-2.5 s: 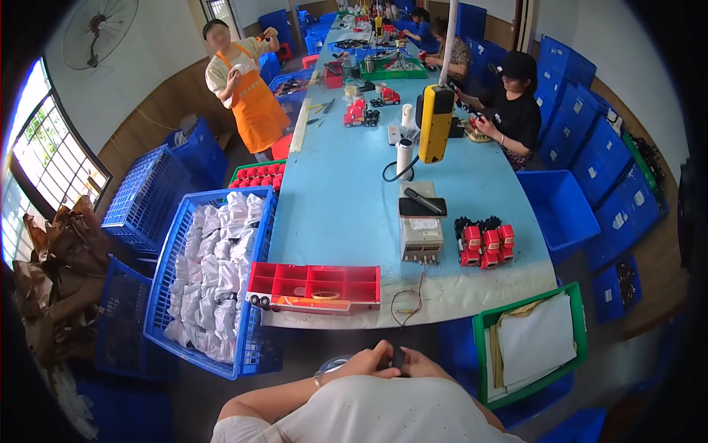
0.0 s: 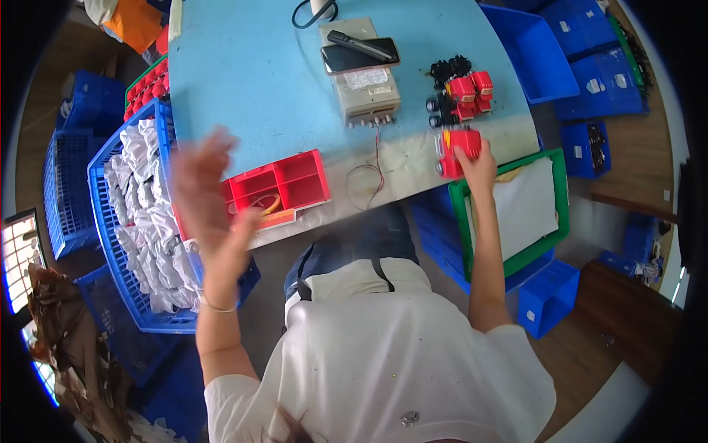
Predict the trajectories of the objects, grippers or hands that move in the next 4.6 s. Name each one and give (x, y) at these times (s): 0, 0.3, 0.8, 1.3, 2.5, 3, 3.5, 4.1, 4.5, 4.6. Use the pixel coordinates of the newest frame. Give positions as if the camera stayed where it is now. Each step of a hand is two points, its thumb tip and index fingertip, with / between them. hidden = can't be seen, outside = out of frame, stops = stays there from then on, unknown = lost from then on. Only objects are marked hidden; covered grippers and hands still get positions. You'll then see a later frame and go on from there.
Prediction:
red toy truck cab: (458, 151) (375, 247) (285, 241) (285, 198) (341, 181) (381, 177) (385, 185) (377, 191) (370, 184) (369, 184)
test plug with red and black wires: hidden hidden hidden (393, 264) (371, 241) (360, 205) hidden hidden hidden hidden
left hand: (276, 217)/(196, 147) (355, 261)/(374, 217) (272, 278)/(271, 293) (243, 230)/(251, 212) (301, 205)/(325, 168) (334, 167)/(363, 164) (344, 166)/(370, 176) (331, 165)/(323, 143) (331, 167)/(317, 135) (331, 168)/(316, 134)
right hand: (454, 143)/(473, 133) (389, 260)/(399, 228) (377, 178)/(393, 170) (410, 249)/(388, 242) (367, 273)/(367, 243) (353, 239)/(351, 230) (359, 229)/(358, 223) (352, 209)/(350, 203) (348, 200)/(344, 197) (348, 200)/(345, 195)

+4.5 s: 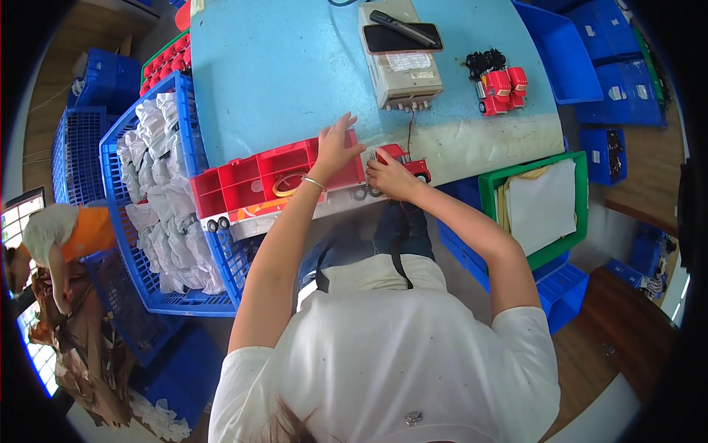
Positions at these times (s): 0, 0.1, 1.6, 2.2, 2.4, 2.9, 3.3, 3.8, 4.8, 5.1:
red toy truck cab: (398, 168) (397, 167) (370, 172) (374, 131) (374, 129) (413, 131) (469, 156) (439, 176) (392, 172) (387, 169)
test plug with red and black wires: hidden hidden (400, 171) (465, 179) (488, 176) (477, 120) (493, 137) (466, 174) hidden hidden
left hand: (362, 147)/(349, 114) (362, 148)/(347, 113) (314, 227)/(354, 186) (358, 219)/(356, 166) (356, 218)/(354, 168) (364, 202)/(359, 156) (399, 134)/(388, 87) (202, 160)/(253, 153) (383, 152)/(373, 139) (380, 163)/(361, 146)
right hand: (377, 183)/(374, 179) (377, 182)/(374, 178) (391, 222)/(392, 218) (442, 195)/(451, 149) (479, 176)/(475, 147) (464, 151)/(466, 101) (433, 208)/(485, 129) (407, 205)/(464, 179) (387, 161)/(396, 148) (453, 115)/(457, 104)

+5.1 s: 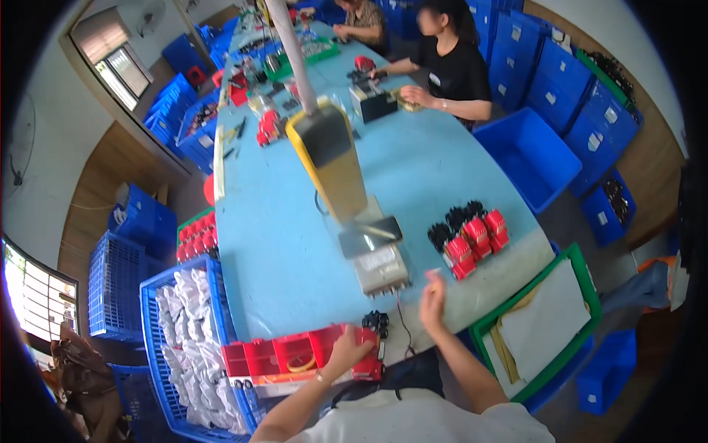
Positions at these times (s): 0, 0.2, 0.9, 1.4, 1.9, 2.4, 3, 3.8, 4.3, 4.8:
red toy truck cab: (368, 349) (327, 332) (294, 341) stops
red toy truck cab: (456, 254) (459, 245) (378, 402) (311, 382) (324, 401) (300, 397) (295, 360) (273, 396) (295, 379) (297, 353)
test plug with red and black wires: hidden hidden (400, 386) (347, 387) (347, 397) (346, 404) (338, 363) (329, 405) (335, 403) hidden
left hand: (368, 342)/(354, 329) (320, 325)/(310, 318) (370, 388)/(378, 346) (290, 360)/(327, 355) (311, 369)/(344, 377) (289, 393)/(309, 345) (277, 348)/(301, 325) (251, 391)/(273, 338) (270, 380)/(285, 332) (267, 352)/(286, 330)
right hand: (428, 287)/(431, 276) (458, 250)/(467, 241) (385, 396)/(398, 391) (336, 396)/(339, 381) (342, 397)/(347, 390) (356, 427)/(350, 411) (337, 423)/(316, 411) (355, 420)/(328, 417) (333, 411)/(333, 392) (370, 320)/(370, 322)

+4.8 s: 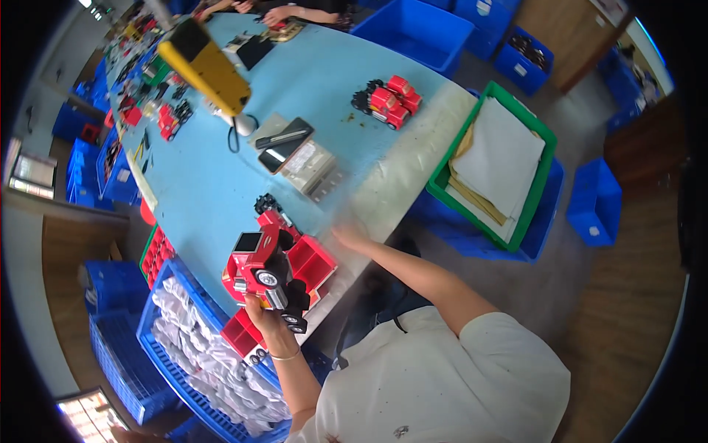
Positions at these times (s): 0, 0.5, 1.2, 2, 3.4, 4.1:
red toy truck cab: (263, 275) (396, 194) (520, 222) hidden hidden hidden
red toy truck cab: (383, 105) (383, 105) (383, 105) (385, 114) (287, 268) (316, 236)
test plug with red and black wires: hidden hidden hidden hidden (352, 220) (309, 258)
left hand: (242, 295)/(250, 268) (397, 203)/(369, 181) (528, 197)/(524, 181) (391, 119)/(399, 95) (245, 288)/(257, 272) (271, 255)/(320, 245)
right hand: (328, 228)/(330, 231) (393, 254)/(405, 204) (518, 236)/(517, 234) (511, 218)/(510, 210) (345, 218)/(346, 216) (308, 268)/(301, 252)

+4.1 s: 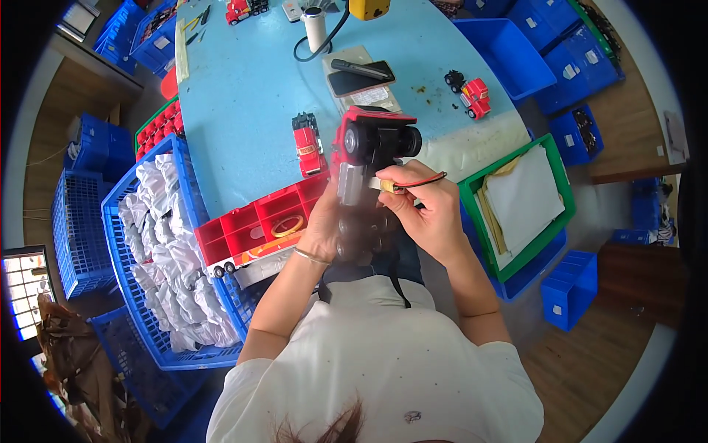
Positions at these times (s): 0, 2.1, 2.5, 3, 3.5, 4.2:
red toy truck cab: (367, 172) (296, 175) (294, 191) (299, 196) (281, 205) (283, 197)
test plug with red and black wires: (386, 185) (317, 187) (340, 184) (359, 182) (372, 180) hidden
left hand: (320, 166)/(375, 181) (264, 180)/(305, 173) (285, 195)/(284, 180) (304, 204)/(259, 189) (286, 221)/(246, 200) (360, 132)/(344, 117)
right hand: (378, 194)/(382, 175) (352, 235)/(351, 206) (380, 178)/(378, 168) (354, 161)/(364, 150) (379, 176)/(379, 166) (341, 53)/(334, 56)

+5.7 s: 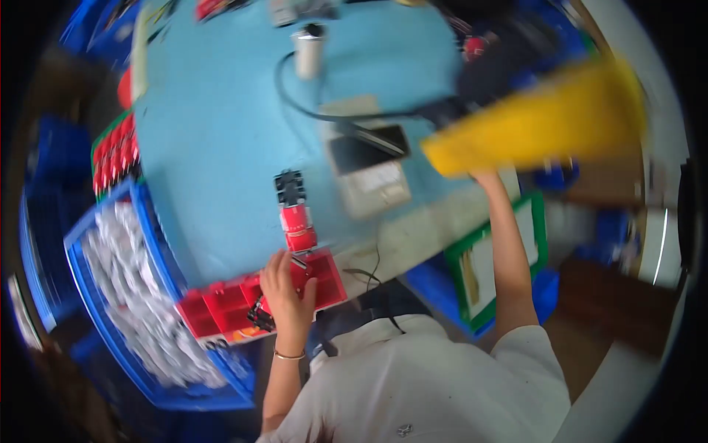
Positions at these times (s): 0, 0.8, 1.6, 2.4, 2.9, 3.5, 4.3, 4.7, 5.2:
red toy truck cab: hidden (475, 289) hidden (484, 298) (522, 292) (441, 211) stops
yellow handheld device with cable: (537, 120) (537, 120) (537, 120) (537, 120) (537, 120) (537, 120) (537, 120) (537, 120) (506, 128)
right hand: (451, 136)/(442, 126) (466, 291)/(471, 291) (451, 250)/(445, 257) (481, 298)/(473, 292) (504, 310)/(519, 294) (432, 225)/(459, 218) (375, 253)/(375, 247) (420, 237)/(428, 223) (466, 121)/(457, 88)

